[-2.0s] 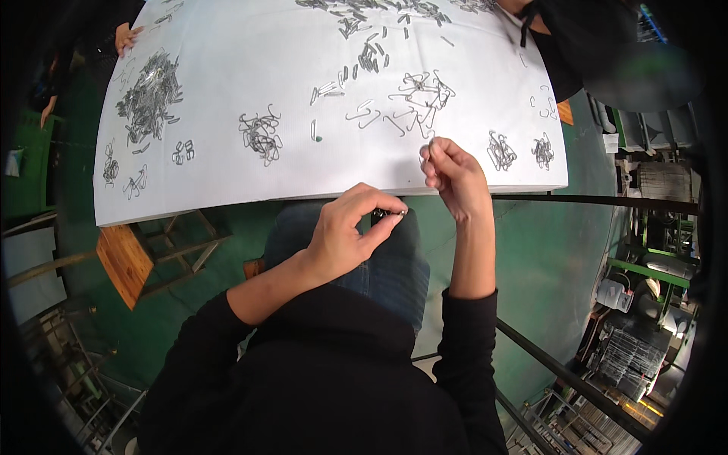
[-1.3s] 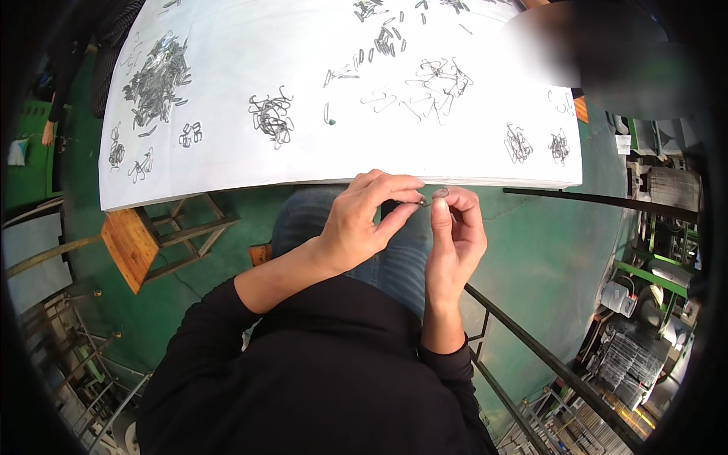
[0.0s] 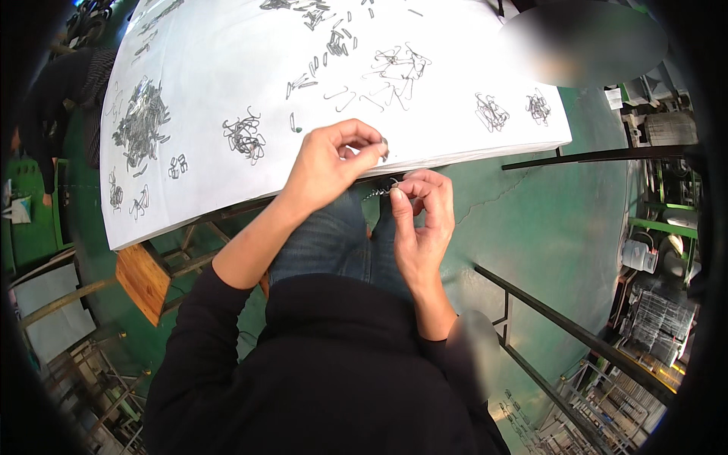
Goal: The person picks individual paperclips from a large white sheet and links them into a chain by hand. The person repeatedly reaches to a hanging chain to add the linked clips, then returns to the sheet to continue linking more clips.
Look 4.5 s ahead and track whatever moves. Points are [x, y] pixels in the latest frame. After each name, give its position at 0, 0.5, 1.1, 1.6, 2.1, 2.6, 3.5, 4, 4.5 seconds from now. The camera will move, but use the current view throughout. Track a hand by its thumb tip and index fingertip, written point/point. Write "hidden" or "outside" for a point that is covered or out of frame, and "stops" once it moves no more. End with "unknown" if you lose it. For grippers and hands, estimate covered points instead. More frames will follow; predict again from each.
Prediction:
metal clip chain: [379, 192] [376, 183] [365, 188] [361, 190] [360, 187] [374, 181] [372, 202] [370, 194] [365, 180]
open wire clip: hidden hidden [378, 81] [393, 182] [394, 172] [408, 178] [389, 191] [386, 184] [389, 182]
flat oval metal link: [384, 149] [391, 169] [380, 185] [379, 185] [378, 182] hidden hidden hidden hidden
flat oval metal link: [292, 121] [292, 121] [292, 121] [292, 121] [292, 121] hidden hidden [373, 159] [379, 167]
left hand: [376, 149]/[377, 144] [381, 175]/[379, 167] [375, 193]/[374, 183] [372, 195]/[369, 183] [372, 191]/[370, 180] [311, 131]/[305, 125] [283, 119]/[289, 107] [369, 160]/[370, 145] [375, 176]/[373, 159]
right hand: [395, 191]/[401, 188] [398, 184]/[407, 178] [382, 86]/[382, 82] [399, 181]/[397, 180] [396, 178]/[396, 178] [403, 184]/[405, 181] [386, 196]/[390, 194] [382, 191]/[388, 189] [392, 186]/[396, 177]

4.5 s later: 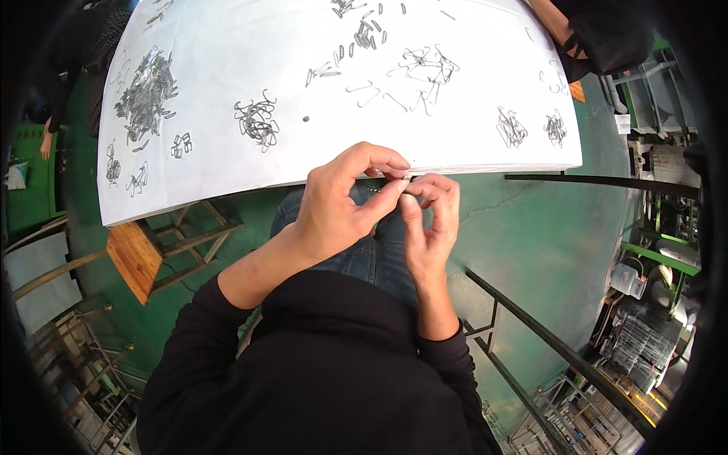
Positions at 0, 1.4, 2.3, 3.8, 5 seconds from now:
metal clip chain: [384, 184] [382, 194] [390, 195] [399, 201] [401, 198]
flat oval metal link: [406, 176] [405, 194] hidden hidden hidden
flat oval metal link: hidden hidden [318, 81] [417, 202] hidden
left hand: [398, 182]/[399, 166] [400, 196]/[395, 176] [313, 83]/[308, 79] [410, 207]/[412, 199] [336, 99]/[339, 89]
right hand: [410, 192]/[414, 184] [424, 187]/[425, 185] [414, 196]/[418, 195] [401, 78]/[407, 76] [437, 202]/[442, 200]

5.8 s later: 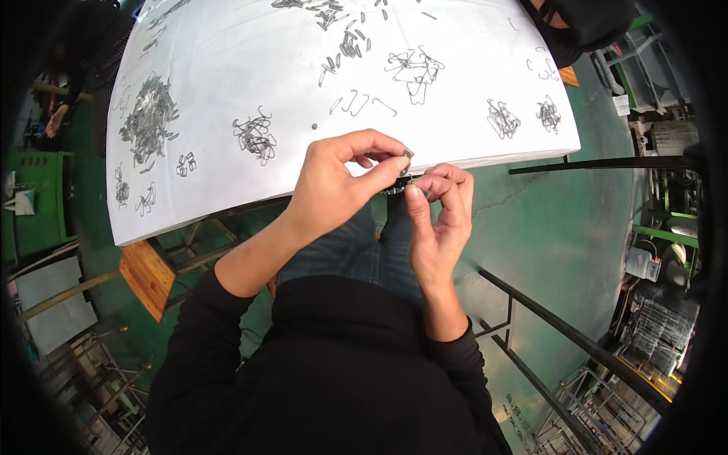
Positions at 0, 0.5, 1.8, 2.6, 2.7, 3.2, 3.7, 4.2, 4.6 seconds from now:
metal clip chain: [394, 190] [378, 180] [384, 192] [397, 195] [395, 195] [385, 202] [386, 200] [385, 184] [388, 199]
flat oval metal link: [406, 160] [407, 170] [406, 185] hidden hidden hidden hidden hidden hidden
flat oval metal link: hidden hidden hidden hidden hidden hidden [398, 156] [410, 177] [411, 198]
left hand: [398, 162]/[402, 155] [393, 178]/[399, 169] [398, 195]/[404, 181] [336, 122]/[339, 111] [336, 117]/[338, 109] [339, 104]/[341, 96] [392, 158]/[393, 149] [400, 186]/[404, 176] [402, 202]/[408, 190]
right hand: [406, 189]/[414, 186] [409, 178]/[417, 173] [423, 187]/[423, 184] [412, 192]/[418, 188] [408, 191]/[414, 186] [405, 194]/[411, 190] [405, 198]/[410, 194] [408, 193]/[414, 186] [410, 84]/[414, 70]

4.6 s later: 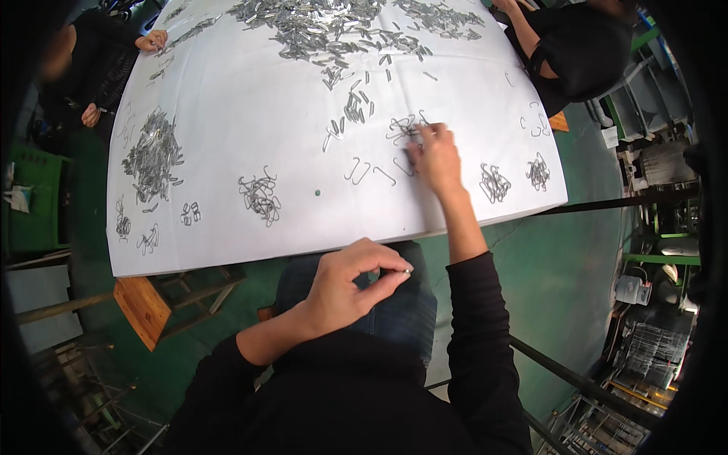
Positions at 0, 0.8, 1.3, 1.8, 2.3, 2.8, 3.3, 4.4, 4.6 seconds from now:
metal clip chain: [387, 273] [389, 284] [394, 273] [396, 276] [376, 254] hidden hidden [404, 276] [406, 272]
open wire clip: hidden [400, 122] [444, 240] [462, 205] [468, 174] [472, 180] [473, 168] [436, 266] [435, 266]
flat oval metal link: [407, 272] [411, 282] [413, 272] [413, 276] [422, 280] hidden hidden [426, 272] hidden
left hand: [398, 275]/[405, 266] [404, 285]/[409, 277] [404, 278]/[411, 267] [405, 279]/[412, 265] [414, 286]/[418, 273] [414, 284]/[420, 266] [415, 283]/[419, 263] [417, 275]/[423, 260] [419, 277]/[424, 261]
right hand: [409, 147]/[412, 133] [402, 121]/[408, 118] [441, 245]/[437, 240] [466, 202]/[461, 203] [472, 179]/[474, 172] [474, 188]/[476, 182] [474, 180]/[472, 171] [435, 271]/[434, 270] [439, 271]/[439, 270]

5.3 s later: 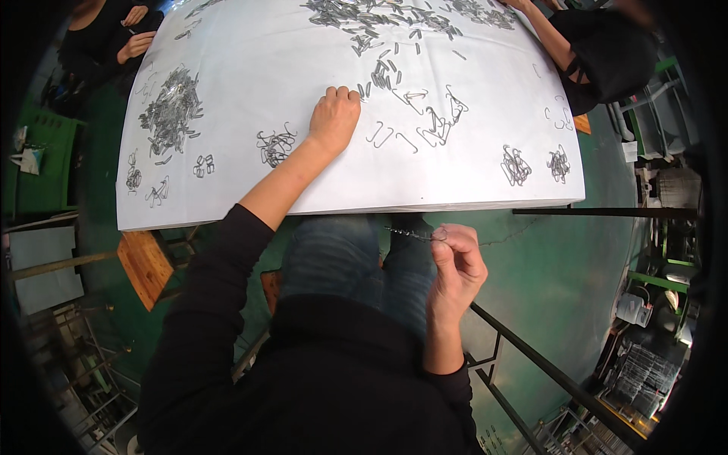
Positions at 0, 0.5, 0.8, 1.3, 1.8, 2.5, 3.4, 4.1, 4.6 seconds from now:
metal clip chain: [409, 233] [410, 239] [409, 233] [403, 223] [400, 229] [394, 224] [409, 224] [417, 219] [400, 215]
open wire clip: [438, 237] [430, 234] [425, 229] [428, 228] hidden hidden hidden hidden hidden
open wire clip: hidden hidden hidden hidden [417, 106] [432, 226] [440, 226] [423, 215] hidden
flat oval metal link: hidden [374, 113] [427, 206] [433, 220] [424, 231] [415, 224] hidden hidden hidden
flat oval metal link: hidden hidden hidden hidden hidden hidden [366, 92] [429, 198] [421, 216]
left hand: [344, 111]/[346, 104] [365, 124]/[372, 112] [423, 206]/[431, 192] [419, 225]/[428, 213] [417, 235]/[422, 217] [409, 228]/[410, 190] [365, 95]/[363, 83] [424, 201]/[432, 186] [413, 224]/[422, 207]
right hand: [428, 243]/[436, 240] [423, 239]/[428, 238] [418, 235]/[423, 234] [419, 232]/[426, 225] [415, 111]/[421, 111] [431, 233]/[434, 232] [435, 232]/[438, 230] [420, 221]/[424, 218] [424, 126]/[426, 119]

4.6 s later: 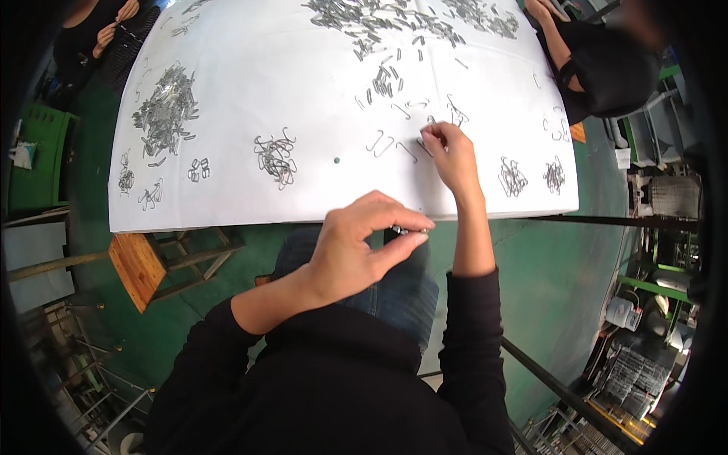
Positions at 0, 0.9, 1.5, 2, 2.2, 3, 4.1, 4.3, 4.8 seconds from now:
metal clip chain: [402, 230] [396, 243] [416, 237] [417, 241] [417, 243] [430, 251] [404, 244] [414, 244] [436, 240]
open wire clip: [427, 131] [439, 236] [458, 236] [448, 240] [440, 232] hidden hidden hidden hidden
open wire clip: hidden hidden hidden hidden hidden [442, 136] [461, 242] [463, 235] [481, 246]
flat oval metal link: hidden hidden [367, 98] [402, 141] [444, 214] [446, 253] [436, 239] [440, 244] hidden
left hand: [414, 239]/[424, 223] [415, 243]/[419, 223] [367, 107]/[365, 98] [396, 147]/[396, 140] [442, 213]/[443, 206] [429, 259]/[442, 248] [425, 245]/[438, 231] [433, 249]/[450, 223] [365, 100]/[372, 95]
right hand: [424, 135]/[426, 128] [437, 245]/[439, 240] [448, 245]/[452, 242] [441, 246]/[447, 245] [435, 244]/[443, 241] [447, 141]/[447, 139] [460, 253]/[464, 244] [458, 250]/[462, 244] [468, 252]/[474, 248]

